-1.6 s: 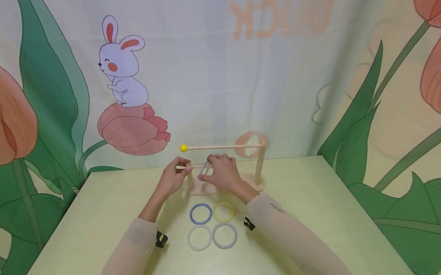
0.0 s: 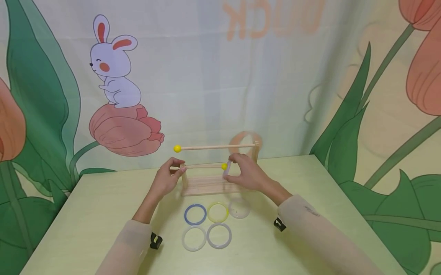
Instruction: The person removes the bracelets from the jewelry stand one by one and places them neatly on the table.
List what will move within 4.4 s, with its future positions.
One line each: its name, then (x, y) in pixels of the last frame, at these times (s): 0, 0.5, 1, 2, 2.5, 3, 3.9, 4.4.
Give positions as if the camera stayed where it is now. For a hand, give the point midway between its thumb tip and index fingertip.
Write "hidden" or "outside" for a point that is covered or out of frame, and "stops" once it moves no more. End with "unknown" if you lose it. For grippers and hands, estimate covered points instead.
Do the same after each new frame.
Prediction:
translucent pale purple bracelet: (227, 170) (230, 172) (236, 179) (240, 218) (241, 223) (245, 227) (243, 231) (243, 231)
right hand: (226, 167) (229, 168) (235, 175) (240, 207) (240, 213) (245, 217) (244, 223) (245, 223)

